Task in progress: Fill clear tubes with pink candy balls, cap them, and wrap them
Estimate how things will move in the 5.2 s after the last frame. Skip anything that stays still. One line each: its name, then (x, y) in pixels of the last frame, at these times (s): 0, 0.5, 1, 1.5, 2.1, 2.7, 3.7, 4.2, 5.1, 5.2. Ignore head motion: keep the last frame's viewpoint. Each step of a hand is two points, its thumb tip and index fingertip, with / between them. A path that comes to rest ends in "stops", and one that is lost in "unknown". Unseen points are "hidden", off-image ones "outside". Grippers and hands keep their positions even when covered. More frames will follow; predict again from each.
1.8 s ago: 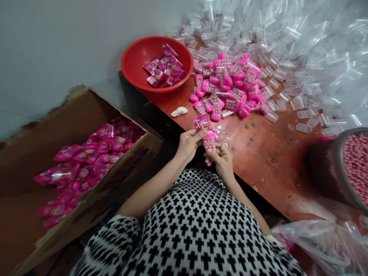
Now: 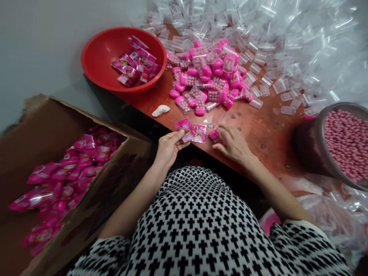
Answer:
pink-capped clear candy tube: (216, 136) (209, 132) (211, 132) (213, 132) (214, 132) (205, 143) (200, 141) (197, 140) hidden hidden
pink printed wrapper sleeve: (184, 130) (182, 136) (182, 135) (199, 137) (188, 138) (189, 134) (196, 129) (193, 132) hidden hidden
left hand: (185, 131)/(185, 133) (183, 137)/(183, 140) (184, 136)/(185, 139) (200, 142)/(200, 144) (186, 134)/(186, 138) (184, 130)/(186, 131) (202, 137)/(200, 142) (200, 140)/(200, 145) (199, 134)/(202, 131) (200, 134)/(202, 132)
right hand: (211, 146)/(215, 131) (204, 137)/(203, 132) (212, 131)/(214, 119) (200, 133)/(204, 124) (209, 140)/(216, 130) (201, 149)/(206, 147) (198, 146)/(201, 147) (198, 146)/(203, 141) (212, 137)/(213, 139) (211, 136)/(213, 139)

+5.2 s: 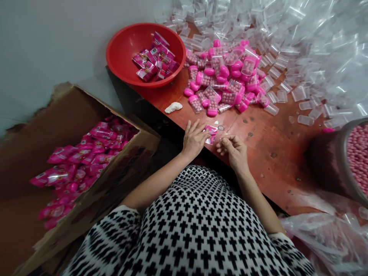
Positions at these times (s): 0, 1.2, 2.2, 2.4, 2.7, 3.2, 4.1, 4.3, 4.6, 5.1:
pink-capped clear candy tube: (212, 108) (210, 108) (208, 140) (208, 140) (208, 138) (209, 137) (208, 137) (208, 137) (206, 138) (202, 136)
pink printed wrapper sleeve: (211, 134) (199, 138) (196, 126) (196, 125) (200, 121) (205, 119) (203, 122) (204, 121) (202, 126) (200, 127)
left hand: (209, 135)/(212, 133) (200, 138)/(197, 142) (198, 125)/(198, 128) (200, 125)/(199, 128) (207, 128)/(204, 130) (211, 130)/(209, 133) (210, 130)/(208, 137) (213, 132)/(209, 136) (210, 134)/(207, 141) (207, 135)/(204, 143)
right hand: (223, 138)/(223, 141) (209, 113)/(203, 110) (206, 141)/(208, 138) (207, 142)/(207, 142) (207, 141)/(207, 140) (207, 138)/(209, 139) (208, 140)/(209, 140) (207, 140)/(209, 139) stops

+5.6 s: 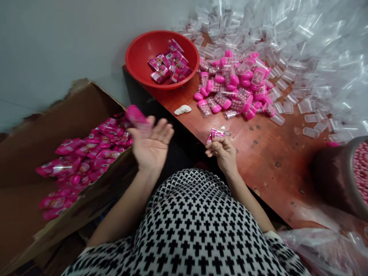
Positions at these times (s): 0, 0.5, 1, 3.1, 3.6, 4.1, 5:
pink-capped clear candy tube: hidden hidden hidden hidden hidden (269, 141) (226, 143)
pink printed wrapper sleeve: (216, 136) (216, 136) (220, 139) hidden hidden hidden (220, 125)
left hand: (135, 124)/(158, 124) (185, 106)/(181, 106) (219, 142)/(219, 137) unknown
right hand: (213, 141)/(213, 142) (221, 145)/(220, 147) (236, 141)/(235, 144) unknown

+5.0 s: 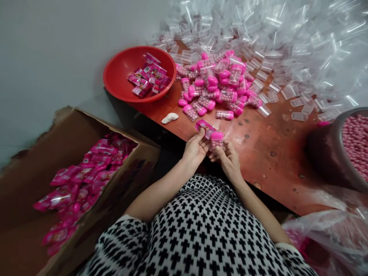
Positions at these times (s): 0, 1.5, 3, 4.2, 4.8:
pink-capped clear candy tube: (217, 143) (216, 144) (215, 146) (214, 149) (214, 151)
pink printed wrapper sleeve: (204, 127) (214, 129) (212, 132) (211, 136) (212, 137)
left hand: (204, 128)/(206, 131) (221, 138)/(218, 143) (220, 142)/(216, 147) (220, 144)/(216, 149) (218, 146)/(215, 151)
right hand: (216, 147)/(217, 142) (216, 147)/(216, 146) (214, 151)/(215, 148) (213, 152)/(215, 152) (213, 155)/(214, 152)

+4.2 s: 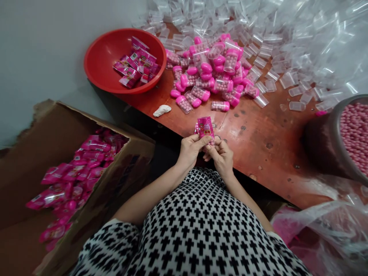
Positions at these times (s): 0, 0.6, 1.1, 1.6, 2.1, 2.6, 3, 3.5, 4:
left hand: (213, 137)/(210, 142) (212, 138)/(209, 144) (211, 139)/(207, 144) (212, 143)/(211, 150) (208, 141)/(209, 138) (202, 140)/(205, 142) (202, 141)/(204, 142) (201, 140)/(204, 142) (202, 141)/(206, 140)
right hand: (207, 146)/(210, 145) (207, 148)/(209, 146) (204, 150)/(206, 147) (212, 147)/(211, 149) (215, 141)/(212, 144) (212, 143)/(211, 147) stops

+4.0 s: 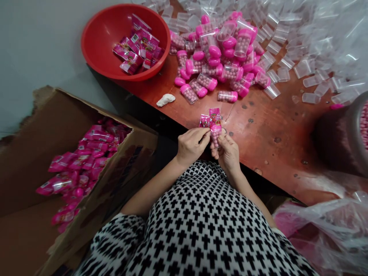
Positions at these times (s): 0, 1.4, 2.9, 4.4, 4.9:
pink printed wrapper sleeve: (215, 118) (213, 118) (214, 120) (220, 118) (223, 117)
left hand: (208, 132)/(212, 132) (208, 132)/(210, 133) (207, 131)/(209, 134) (220, 129)/(219, 127) (223, 129)/(225, 129)

